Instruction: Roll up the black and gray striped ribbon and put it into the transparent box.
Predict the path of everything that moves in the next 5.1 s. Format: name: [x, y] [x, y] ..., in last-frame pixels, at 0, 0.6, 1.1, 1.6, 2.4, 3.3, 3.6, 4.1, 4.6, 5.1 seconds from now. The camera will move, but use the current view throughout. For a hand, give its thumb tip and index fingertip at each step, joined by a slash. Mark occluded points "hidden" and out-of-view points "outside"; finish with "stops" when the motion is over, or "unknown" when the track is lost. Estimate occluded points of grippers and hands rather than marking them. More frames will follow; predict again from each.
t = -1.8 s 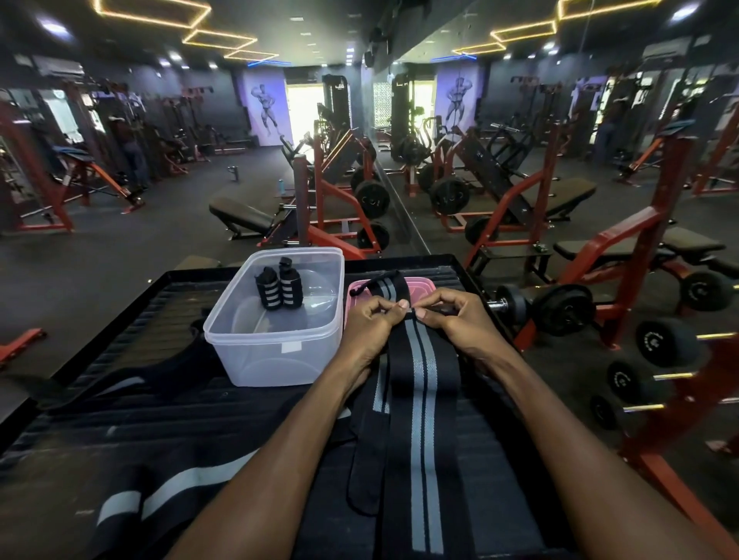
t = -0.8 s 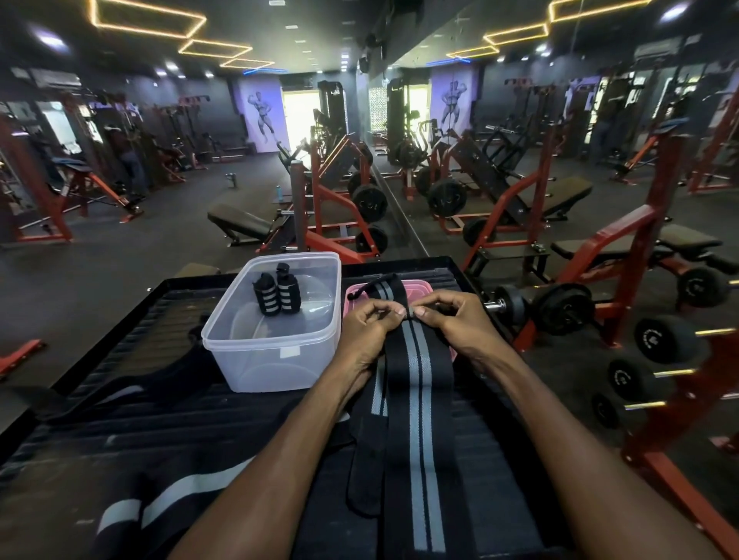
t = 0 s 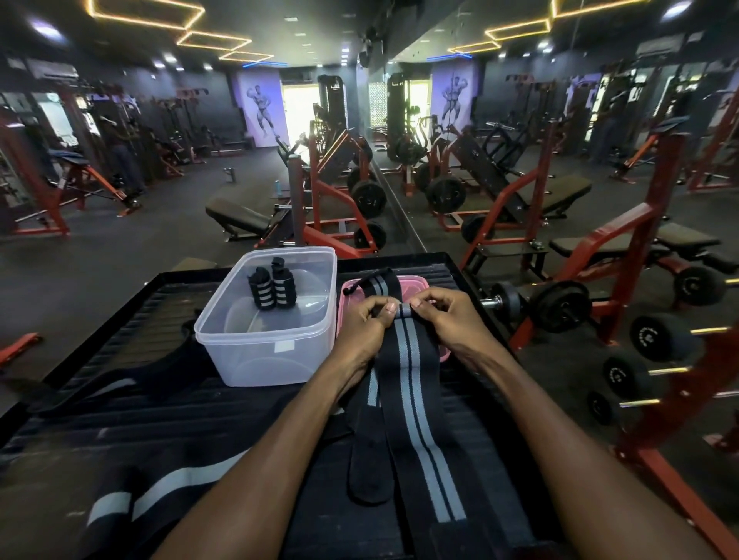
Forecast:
black and gray striped wrap: [418, 418] [435, 419] [437, 420] [436, 418] [424, 415] [423, 400] [428, 394] [422, 393] [416, 386] [410, 376]
left hand: [394, 305]/[402, 305] [400, 293]/[407, 307] [404, 293]/[413, 313] [408, 300]/[409, 312] [397, 306]/[404, 308] [397, 304]/[403, 307] [400, 298]/[406, 311] [393, 295]/[401, 307] [392, 301]/[399, 305] [387, 300]/[395, 302]

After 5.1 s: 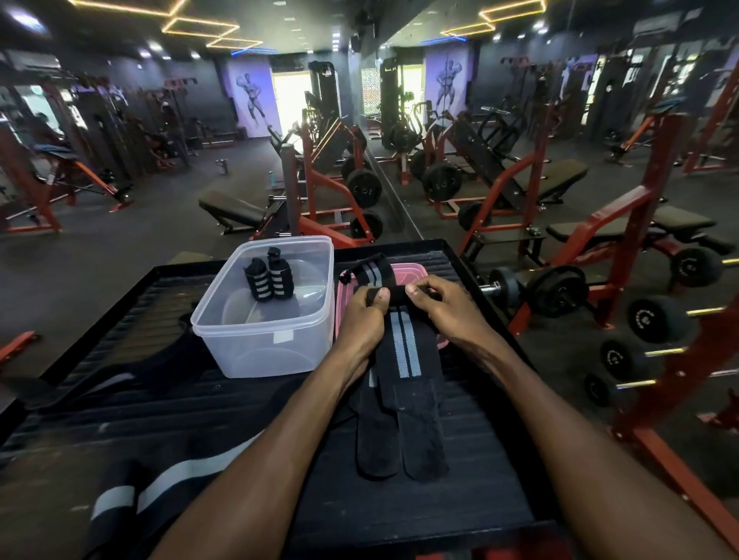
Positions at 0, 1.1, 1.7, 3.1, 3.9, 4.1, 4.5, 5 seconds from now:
black and gray striped wrap: [410, 363] [412, 347] [408, 338] [411, 311] [406, 314] [412, 318] [408, 313] [405, 296]
left hand: [385, 288]/[394, 289] [400, 287]/[406, 288] [390, 285]/[401, 283] [402, 299]/[403, 291] [403, 302]/[401, 290] [405, 291]/[406, 289] [411, 290]/[404, 290] [411, 309]/[406, 288]
right hand: [407, 288]/[407, 295] [414, 279]/[411, 287] [407, 289]/[404, 285] [414, 285]/[410, 294] [413, 292]/[410, 292] [415, 292]/[411, 291] [410, 289]/[409, 292] [416, 291]/[417, 284]

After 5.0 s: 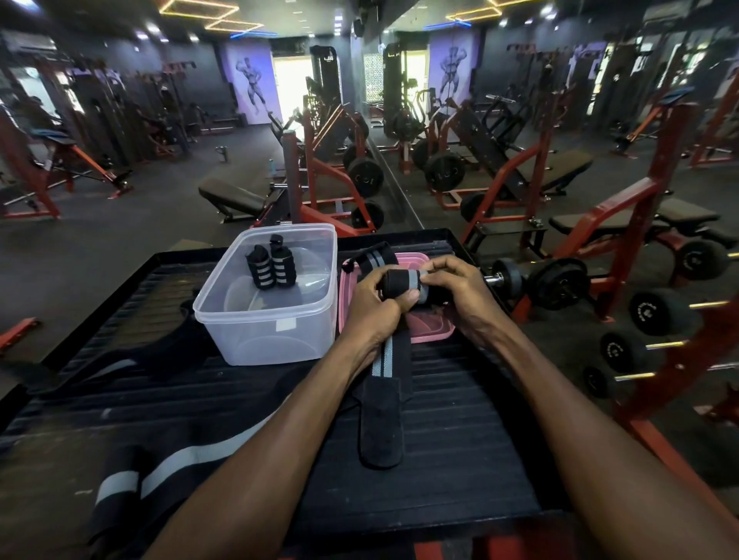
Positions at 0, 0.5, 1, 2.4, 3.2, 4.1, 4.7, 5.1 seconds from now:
black and gray striped wrap: [410, 285] [413, 282] [416, 280] [447, 294] hidden hidden hidden hidden
black and gray striped wrap: [383, 361] [383, 361] [383, 361] [387, 347] [392, 350] [410, 359] [424, 346] [447, 338]
left hand: [416, 299]/[411, 277] [412, 295]/[406, 268] [413, 300]/[406, 268] [390, 322]/[375, 302] [400, 324]/[391, 308] [385, 276]/[394, 286] [427, 330]/[427, 335] [401, 314]/[394, 325]
right hand: [421, 281]/[422, 273] [417, 284]/[417, 273] [415, 295]/[414, 279] [451, 283]/[476, 283] [463, 275]/[473, 278] [430, 276]/[427, 261] [455, 259]/[454, 248] [463, 257]/[459, 245]

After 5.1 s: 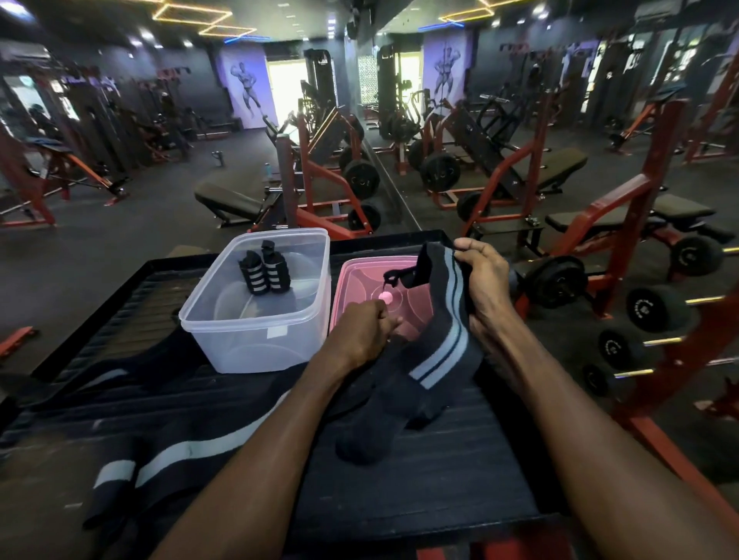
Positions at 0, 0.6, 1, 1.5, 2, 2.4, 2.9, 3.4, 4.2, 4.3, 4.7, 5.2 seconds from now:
black and gray striped wrap: [440, 341] [454, 368] [424, 393] [416, 390] [415, 392] stops
left hand: [394, 317]/[388, 329] [376, 290]/[393, 287] [392, 317]/[403, 309] [380, 270]/[390, 279] [387, 270]/[381, 285] [385, 280]/[383, 283] [383, 279]/[380, 278] [382, 279]/[379, 279] [385, 283]/[386, 279] [385, 279]/[386, 282] [380, 272]/[379, 281] [383, 281]/[381, 280]
right hand: [455, 259]/[451, 247] [397, 295]/[394, 287] [407, 288]/[411, 279] [395, 287]/[399, 290] [394, 271]/[395, 277] [390, 278]/[392, 281] [387, 282]/[388, 282] [387, 283]/[391, 280] [387, 283]/[389, 282] [389, 283]/[390, 281] [387, 295]/[385, 283] [386, 292]/[387, 284]

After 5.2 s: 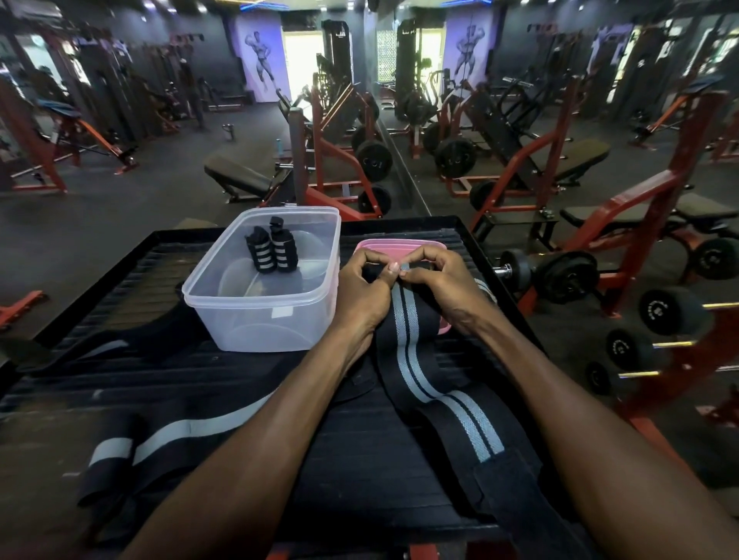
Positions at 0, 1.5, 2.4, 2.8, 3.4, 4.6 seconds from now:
black and gray striped wrap: [421, 387] [431, 385] [422, 384] [408, 381] [409, 378] [407, 356]
right hand: [399, 277]/[400, 270] [401, 264]/[401, 264] [404, 264]/[404, 260] [404, 259]/[405, 259] [406, 250]/[406, 267] [405, 259]/[406, 264]

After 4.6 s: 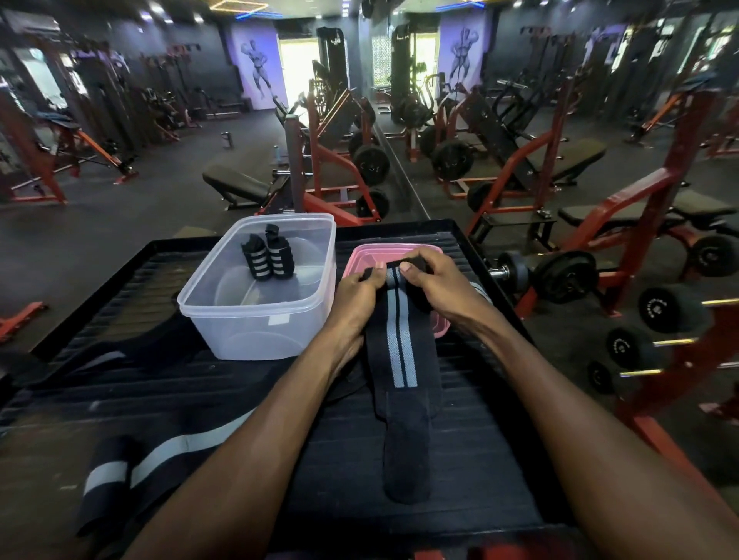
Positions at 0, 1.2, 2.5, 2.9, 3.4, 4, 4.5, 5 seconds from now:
black and gray striped wrap: [403, 360] [401, 337] [397, 281] [395, 280] [397, 286] [395, 278] [396, 270] [398, 270]
left hand: [383, 267]/[395, 275] [386, 264]/[391, 268] [386, 277]/[386, 265] [390, 266]/[385, 269] [393, 269]/[389, 272] [395, 274]/[384, 272] [394, 280]/[392, 262] [387, 282]/[369, 261]
right hand: [399, 264]/[400, 269] [400, 257]/[399, 265] [397, 266]/[401, 262] [397, 276]/[396, 261] [400, 276]/[402, 259] [399, 276]/[402, 262] [401, 274]/[408, 257] [392, 278]/[405, 266]

